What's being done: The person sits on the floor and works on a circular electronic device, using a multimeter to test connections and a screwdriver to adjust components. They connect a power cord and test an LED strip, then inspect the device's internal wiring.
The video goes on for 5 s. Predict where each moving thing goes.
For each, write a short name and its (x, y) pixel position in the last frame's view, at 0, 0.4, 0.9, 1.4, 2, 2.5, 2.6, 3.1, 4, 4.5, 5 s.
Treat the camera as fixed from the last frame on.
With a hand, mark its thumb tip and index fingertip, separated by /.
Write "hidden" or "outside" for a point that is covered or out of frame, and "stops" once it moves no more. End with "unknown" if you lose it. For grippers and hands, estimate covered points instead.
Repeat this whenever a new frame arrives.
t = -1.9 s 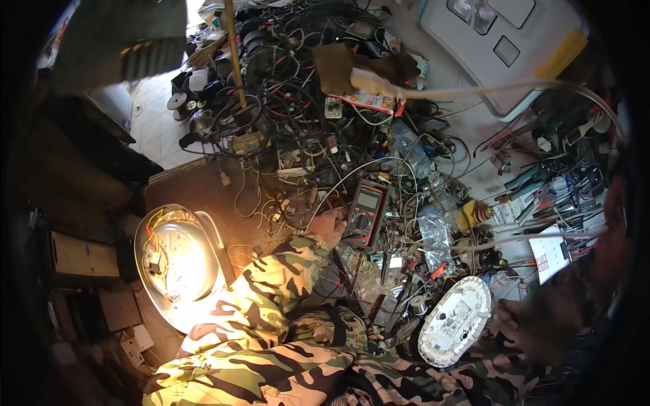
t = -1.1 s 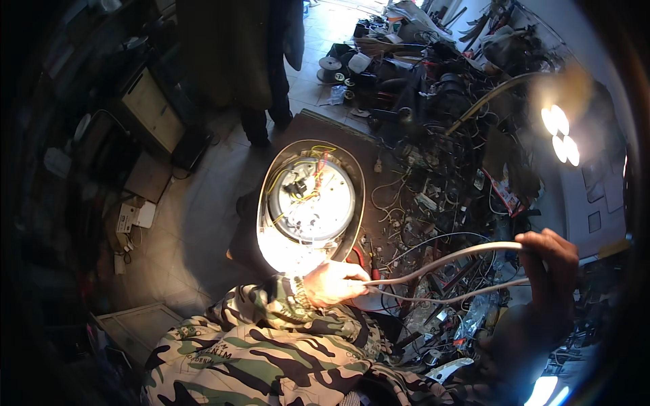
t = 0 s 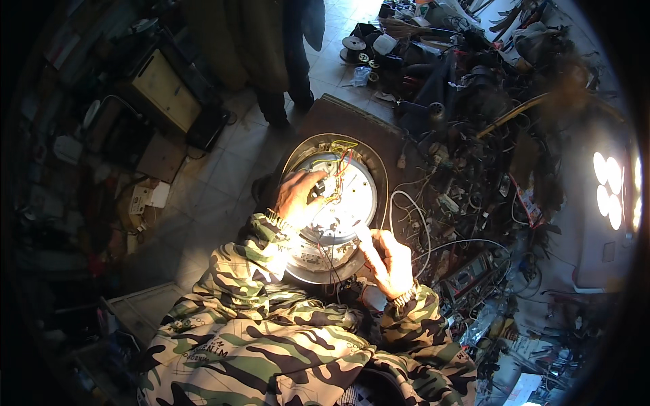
white power cord: (414, 203) (423, 205) (428, 204) (429, 203) (424, 200) (427, 200) (431, 212) (400, 214) (419, 193) (414, 189) (413, 194)
black power socket with wires: (319, 188) (356, 192) (365, 203) (368, 203) (366, 206) (368, 187) (381, 172) (385, 170) (349, 201) stops
left hand: (324, 200)/(326, 175) (359, 205)/(362, 185) (351, 201)/(364, 195) (353, 196)/(364, 199) (359, 191)/(366, 202) (355, 174)/(368, 182) (351, 185)/(358, 186) (251, 251)/(255, 246) (266, 259)/(268, 255) (304, 304)/(307, 288) (318, 314)/(317, 295)
right hand: (365, 244)/(367, 234) (377, 229)/(377, 220) (374, 228)/(380, 221) (371, 224)/(379, 216) (361, 225)/(368, 217) (370, 201)/(376, 197) (385, 186)/(390, 190) (395, 189)/(402, 182) (371, 287)/(371, 278) (418, 268)/(422, 260) (473, 262)/(482, 252)

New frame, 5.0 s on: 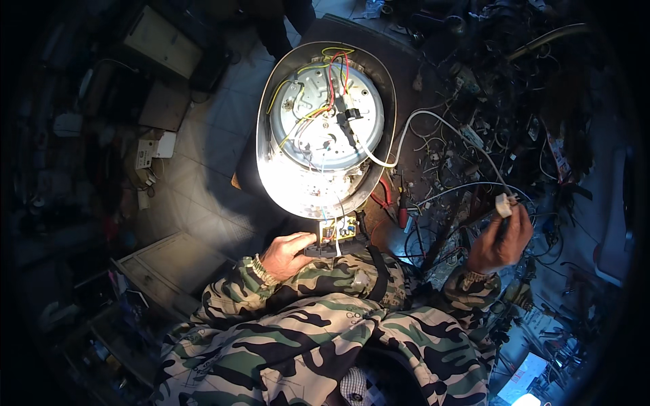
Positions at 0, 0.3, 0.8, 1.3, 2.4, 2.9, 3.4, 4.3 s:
white power cord: (432, 114) (444, 129) (456, 205) (441, 269) (400, 255) (406, 247) (406, 245) (411, 244)
LED control panel with circuit board: (336, 240) (304, 247) (286, 236) (294, 242) (289, 237) (292, 229) (287, 233) (286, 237)
left hand: (316, 260)/(317, 237) (286, 261)/(286, 241) (238, 223)/(250, 212) (246, 221)/(257, 210) (243, 215)/(261, 209) (244, 211)/(264, 206) (241, 218)/(258, 209) (241, 217)/(262, 211)
right hand: (504, 210)/(517, 198) (558, 232)/(562, 223) (598, 264)/(597, 252) (600, 277)/(602, 254) (487, 153)/(495, 141) (465, 110)/(475, 113) (466, 107)/(475, 109) (465, 108)/(473, 101)

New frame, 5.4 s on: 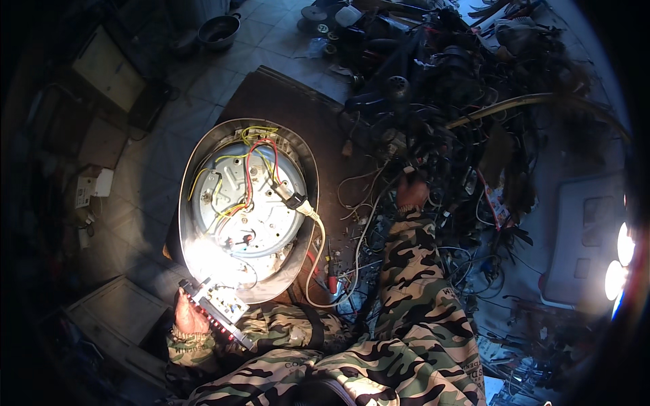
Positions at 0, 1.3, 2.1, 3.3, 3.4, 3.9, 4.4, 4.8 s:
white power cord: (340, 302) (346, 299) (342, 301) (355, 290) (355, 290) (336, 310) stops
LED control panel with circuit board: (217, 312) (221, 311) (227, 311) (231, 312) (229, 313) (238, 305) (242, 311) (243, 314)
left hand: (177, 289)/(194, 282) (180, 289)/(193, 283) (183, 285)/(200, 279) (189, 295)/(206, 286) (188, 296)/(205, 286) (193, 286)/(208, 280) (194, 293)/(209, 283) (197, 304)/(212, 290)
right hand: (403, 173)/(415, 166) (401, 162)/(415, 163) (414, 157)/(428, 162) (421, 147)/(430, 152) (421, 147)/(430, 151) (402, 212)/(407, 209) (291, 334)/(290, 324) (294, 338)/(293, 328)

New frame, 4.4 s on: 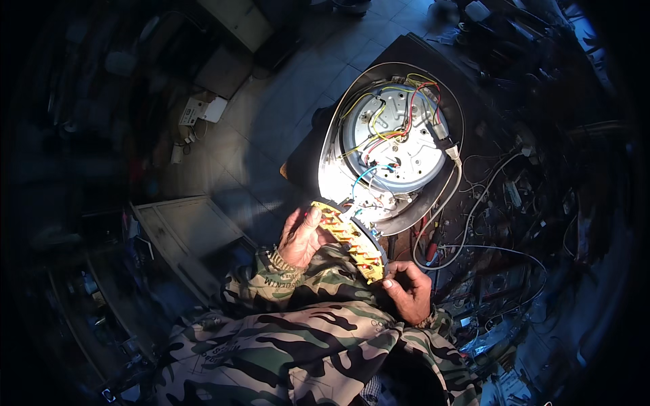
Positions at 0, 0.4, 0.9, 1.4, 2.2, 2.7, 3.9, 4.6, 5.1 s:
LED control panel with circuit board: (350, 241) (355, 241) (358, 241) (362, 232) (354, 233) (350, 239) (358, 220) (365, 213) (374, 206)
left hand: (310, 209)/(328, 204) (314, 216)/(333, 209) (307, 214)/(320, 226) (314, 205)/(322, 219) (311, 204)/(312, 220) (300, 210)/(312, 225) (318, 183)/(326, 187) (330, 198)/(331, 181) (343, 265)/(337, 244)
right hand: (386, 279)/(389, 270) (391, 283)/(393, 272) (404, 274)/(398, 265) (402, 268)/(397, 262) (399, 276)/(393, 269) (398, 274)/(393, 265) (396, 259)/(412, 231) (369, 262)/(371, 248) (358, 266)/(363, 253)

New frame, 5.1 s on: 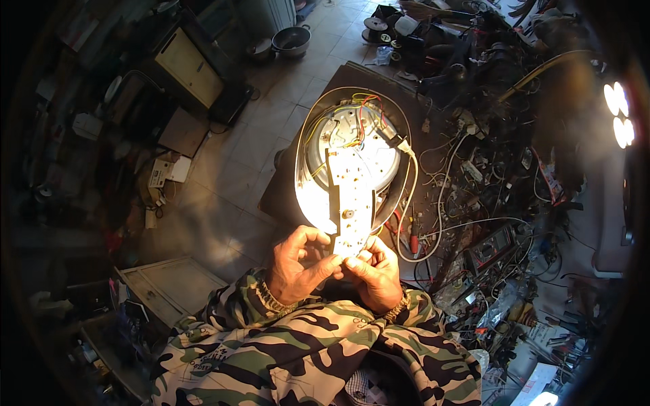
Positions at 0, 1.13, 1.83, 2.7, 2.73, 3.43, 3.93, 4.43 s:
LED control panel with circuit board: (350, 203) (348, 248) (339, 230) (343, 221) (343, 221) (338, 223) stops
left hand: (339, 258)/(328, 243) (306, 256)/(314, 250) (288, 213)/(293, 213) (293, 216)/(298, 198) stops
right hand: (352, 259)/(353, 248) (410, 232)/(406, 226) (387, 229)/(382, 228) (389, 226)/(386, 227) (389, 226)/(386, 227) (384, 229)/(382, 231) stops

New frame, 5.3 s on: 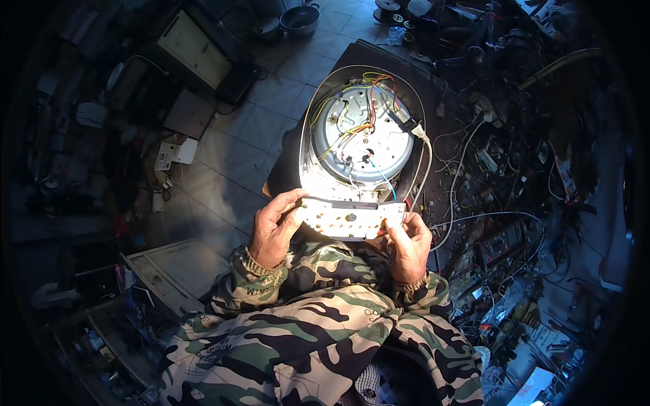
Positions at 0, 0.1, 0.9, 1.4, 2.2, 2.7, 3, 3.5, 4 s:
left hand: (302, 211)/(307, 191) (303, 212)/(307, 190) (302, 213)/(307, 195) (305, 212)/(308, 196) (300, 219)/(305, 192) (302, 221)/(305, 190) (312, 225)/(306, 189) (317, 222)/(304, 187) (314, 217)/(304, 190)

